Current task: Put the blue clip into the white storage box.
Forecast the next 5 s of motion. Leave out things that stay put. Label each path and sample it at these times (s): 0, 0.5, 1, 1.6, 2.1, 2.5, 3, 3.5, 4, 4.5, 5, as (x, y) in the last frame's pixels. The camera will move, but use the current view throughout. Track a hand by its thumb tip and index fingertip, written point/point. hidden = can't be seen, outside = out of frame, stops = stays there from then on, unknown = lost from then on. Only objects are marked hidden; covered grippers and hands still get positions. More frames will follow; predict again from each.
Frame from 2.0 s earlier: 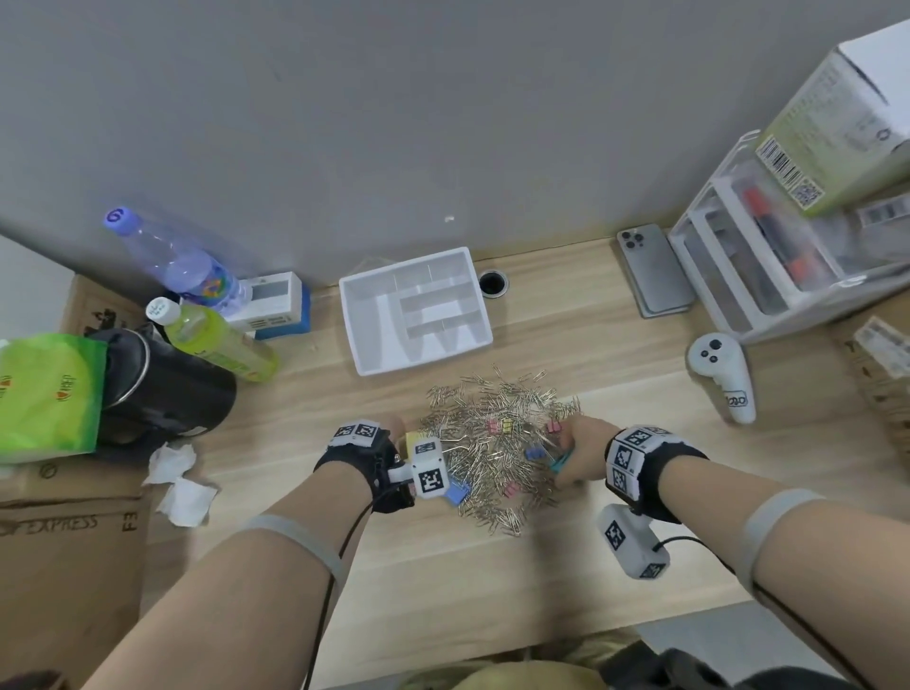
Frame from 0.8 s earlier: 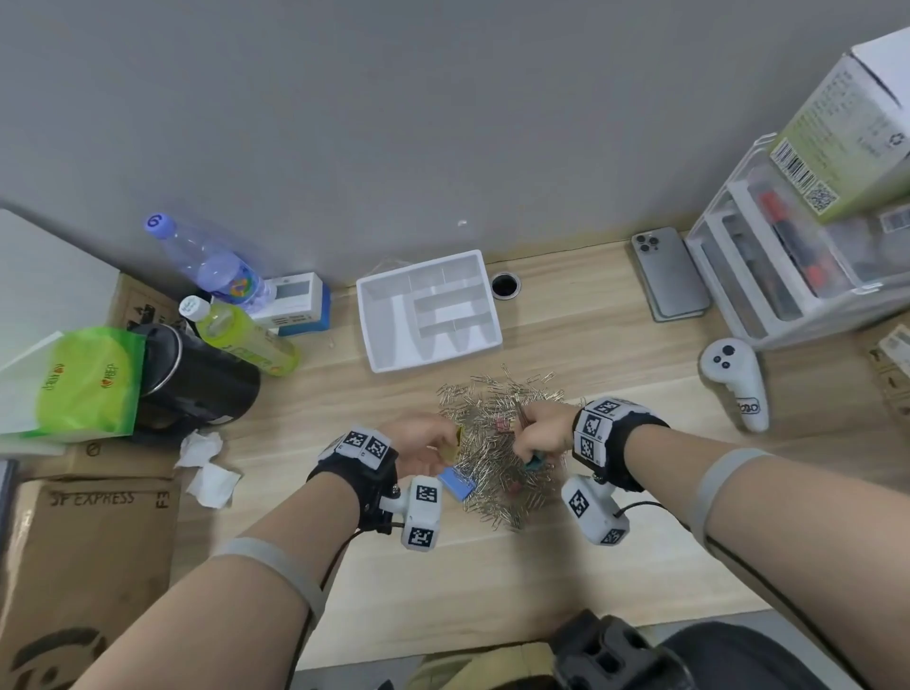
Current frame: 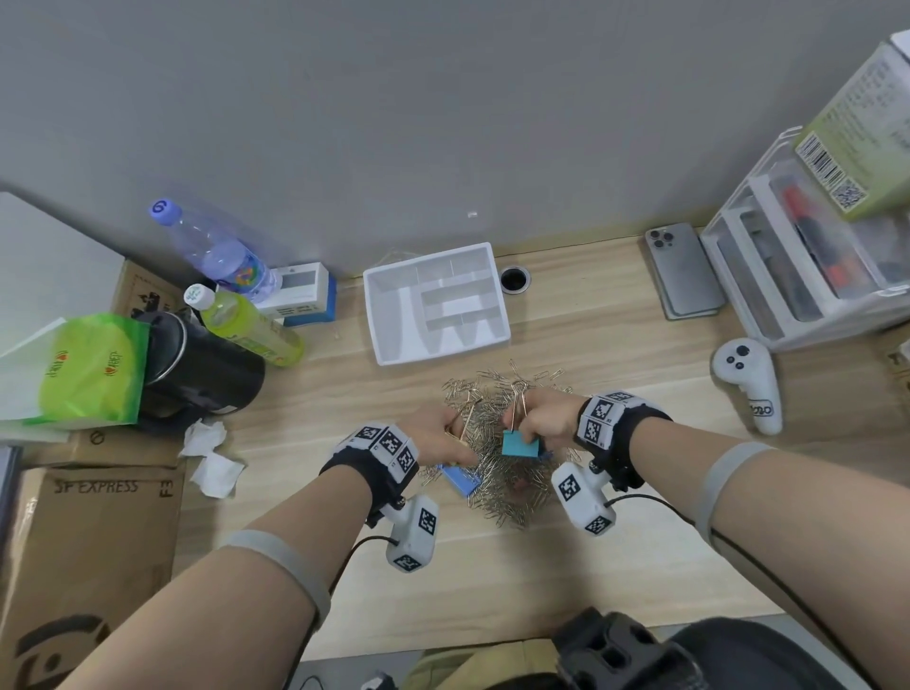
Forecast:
large blue binder clip: (459, 479) (459, 479) (459, 479) (454, 479) (458, 477) (453, 456) (471, 426) (471, 432) (470, 448) (456, 439) (437, 437)
large teal binder clip: (520, 445) (487, 437) (430, 465) (398, 512) (411, 513) (410, 487) (426, 485) (423, 485) (433, 482) (432, 467) (415, 466)
left hand: (476, 460)/(458, 440) (478, 439)/(462, 435) (461, 445)/(435, 429) (417, 496)/(416, 488) (428, 497)/(426, 486) (431, 475)/(425, 465) (446, 469)/(438, 463) (446, 469)/(439, 465) (451, 476)/(458, 460) (449, 455)/(453, 451) (430, 453)/(432, 450)
right hand: (530, 438)/(508, 428) (477, 428)/(487, 421) (437, 438)/(437, 431) (467, 496)/(442, 463) (468, 487)/(440, 468) (470, 474)/(444, 437) (470, 445)/(467, 420) (475, 421)/(466, 442) (467, 420)/(479, 465) (476, 422)/(485, 456) (503, 452)/(493, 459)

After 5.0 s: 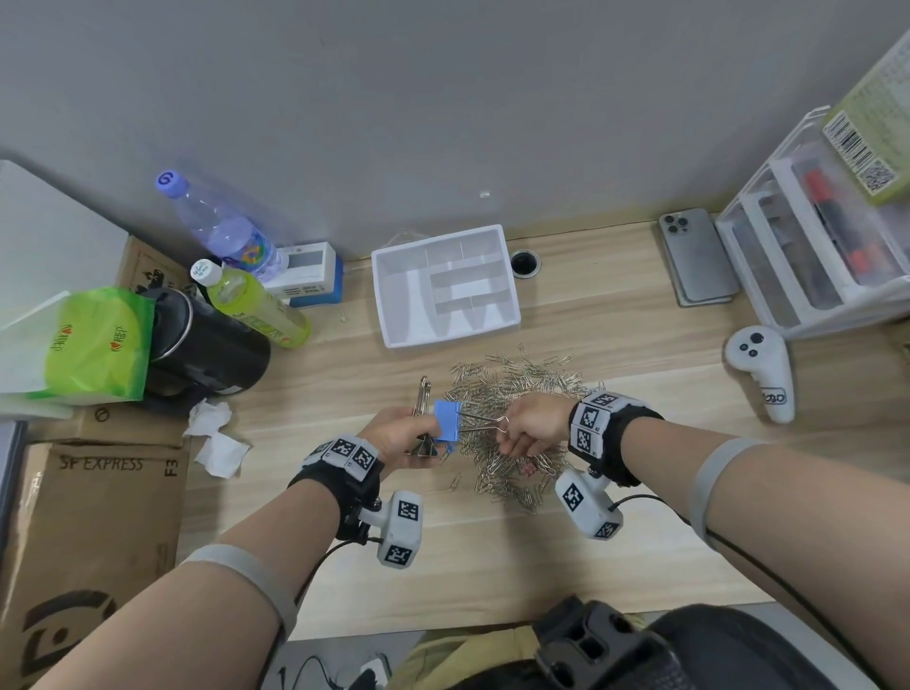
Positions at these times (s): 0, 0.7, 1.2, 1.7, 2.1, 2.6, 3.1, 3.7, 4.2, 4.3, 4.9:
large blue binder clip: (446, 420) (469, 379) (476, 270) (483, 289) (474, 284) hidden hidden hidden hidden hidden hidden
large teal binder clip: (424, 448) (427, 420) (427, 373) (435, 363) (442, 353) (448, 336) (451, 289) (442, 287) (438, 290) (439, 291) (449, 295)
left hand: (439, 436)/(441, 432) (452, 404)/(442, 411) (446, 348)/(438, 356) (455, 330)/(446, 343) (465, 322)/(452, 330) (457, 304)/(461, 325) (435, 300)/(436, 309) (442, 286)/(451, 295) (429, 289)/(442, 295) (428, 290)/(442, 297) (420, 317)/(423, 329)
right hand: (512, 436)/(502, 443) (489, 363)/(496, 374) (492, 260)/(486, 267) (496, 274)/(492, 274) (479, 269)/(478, 265) (446, 277)/(465, 293) (443, 242)/(462, 255) (439, 263)/(456, 269) (437, 270)/(456, 279) (433, 273)/(454, 281) (450, 262)/(457, 256)

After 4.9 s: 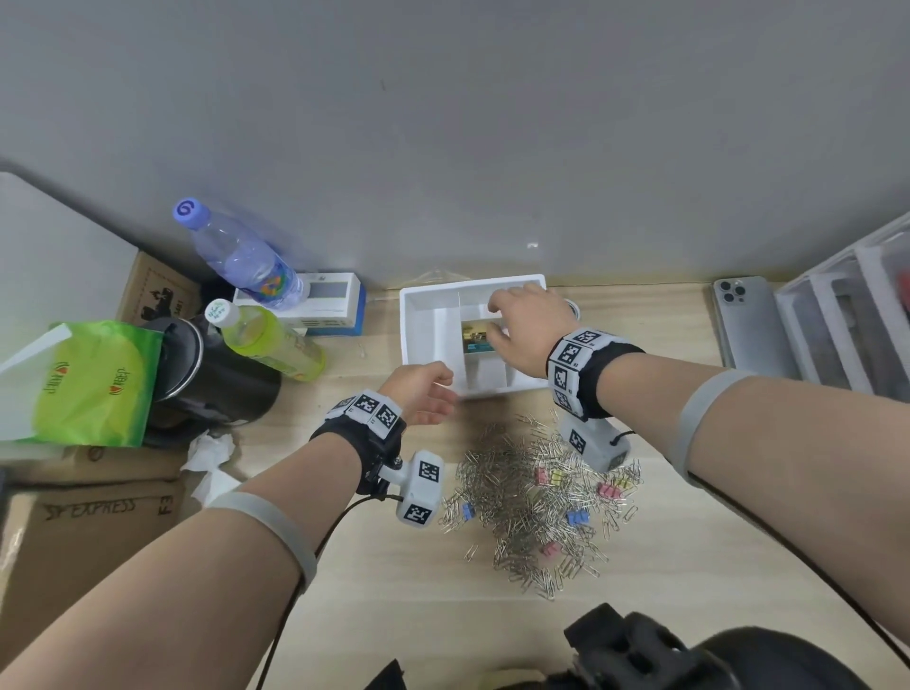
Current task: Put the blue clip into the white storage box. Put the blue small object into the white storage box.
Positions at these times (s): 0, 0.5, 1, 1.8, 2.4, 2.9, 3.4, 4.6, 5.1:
small blue binder clip: (577, 516) (577, 516) (577, 516) (559, 496) (551, 492) (550, 493) (547, 503) hidden (507, 511)
small blue binder clip: (466, 511) (466, 511) hidden hidden (480, 505) (486, 511) hidden hidden hidden
left hand: (450, 374)/(451, 385) (472, 506)/(465, 503) (476, 520)/(472, 518) (470, 518)/(475, 523) (482, 503)/(483, 512) (511, 510)/(498, 509) (503, 508)/(506, 512) (546, 510)/(527, 526) (518, 502)/(517, 521)
right hand: (490, 321)/(496, 311) (572, 488)/(580, 480) (571, 504)/(574, 520) (557, 485)/(557, 503) (542, 488)/(546, 500) (535, 483)/(538, 511) (527, 489)/(543, 507) (540, 523)/(529, 511) (534, 507)/(529, 498)

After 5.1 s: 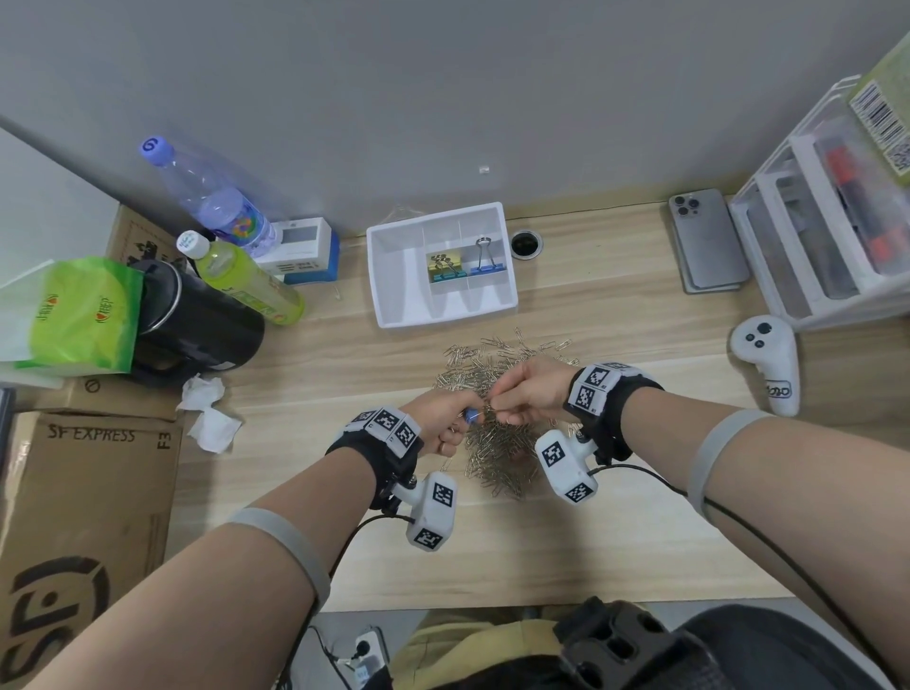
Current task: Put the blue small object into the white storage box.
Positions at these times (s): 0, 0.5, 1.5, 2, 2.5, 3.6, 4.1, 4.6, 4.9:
small blue binder clip: (471, 415) (456, 411) (467, 412) (483, 402) (487, 408) (492, 406) (488, 402) (503, 403) (511, 403)
left hand: (480, 406)/(479, 422) (466, 401)/(465, 418) (485, 390)/(491, 410) (481, 395)/(484, 404) (460, 421)/(474, 413) (475, 416)/(466, 412) (472, 417)/(462, 411) (465, 405)/(459, 406) (481, 409)/(470, 422)
right hand: (495, 409)/(491, 402) (510, 410)/(504, 397) (473, 424)/(476, 412) (481, 420)/(482, 403) (488, 421)/(484, 407) (490, 422)/(487, 405) (486, 420)/(482, 403) (495, 427)/(498, 407) (500, 424)/(509, 410)

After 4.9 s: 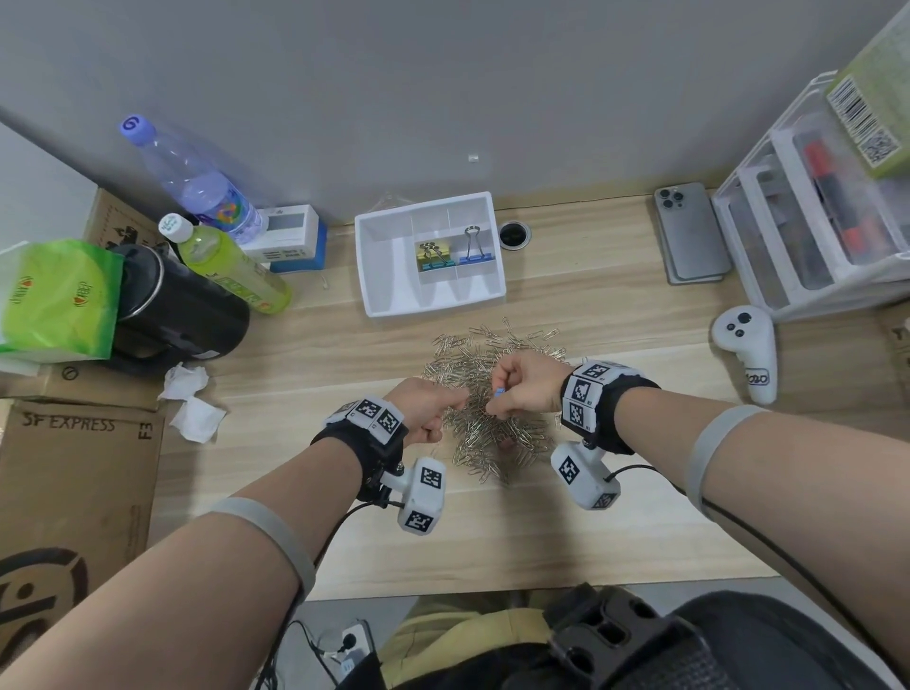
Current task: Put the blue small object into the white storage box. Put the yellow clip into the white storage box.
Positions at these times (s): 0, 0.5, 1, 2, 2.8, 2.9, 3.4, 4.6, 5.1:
small blue binder clip: (499, 390) (495, 370) hidden hidden hidden hidden hidden (487, 287) (487, 287)
small blue binder clip: hidden (462, 387) (499, 387) hidden hidden hidden hidden (481, 288) (481, 288)
small yellow binder clip: hidden hidden hidden hidden (528, 335) (499, 321) hidden (443, 291) (443, 291)
left hand: (469, 396)/(459, 409) (459, 385)/(469, 388) (494, 386)/(480, 382) (514, 378)/(518, 366) (495, 333)/(488, 337) (470, 314)/(465, 319) (434, 283)/(438, 288) (440, 364)/(438, 370) (495, 387)/(485, 376)
right hand: (488, 411)/(497, 397) (488, 401)/(476, 379) (483, 375)/(481, 373) (576, 373)/(578, 368) (523, 318)/(539, 337) (506, 309)/(509, 321) (452, 275)/(450, 281) (516, 328)/(510, 320) (560, 393)/(549, 392)

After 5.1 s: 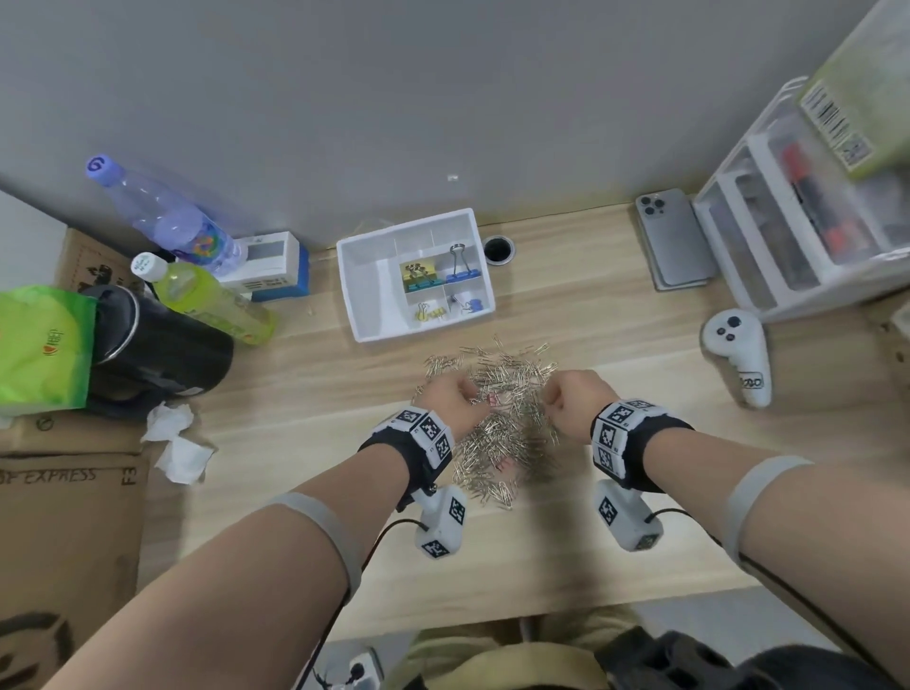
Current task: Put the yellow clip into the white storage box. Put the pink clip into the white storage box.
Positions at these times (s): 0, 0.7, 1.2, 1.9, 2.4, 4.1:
left hand: (489, 408)/(478, 396) (474, 406)/(462, 411) (462, 434)/(472, 438) (470, 414)/(474, 422) (472, 387)/(471, 398) (402, 361)/(394, 365)
right hand: (555, 409)/(544, 408) (519, 438)/(512, 444) (501, 460)/(502, 463) (498, 416)/(498, 422) (467, 376)/(460, 385) (398, 240)/(405, 243)

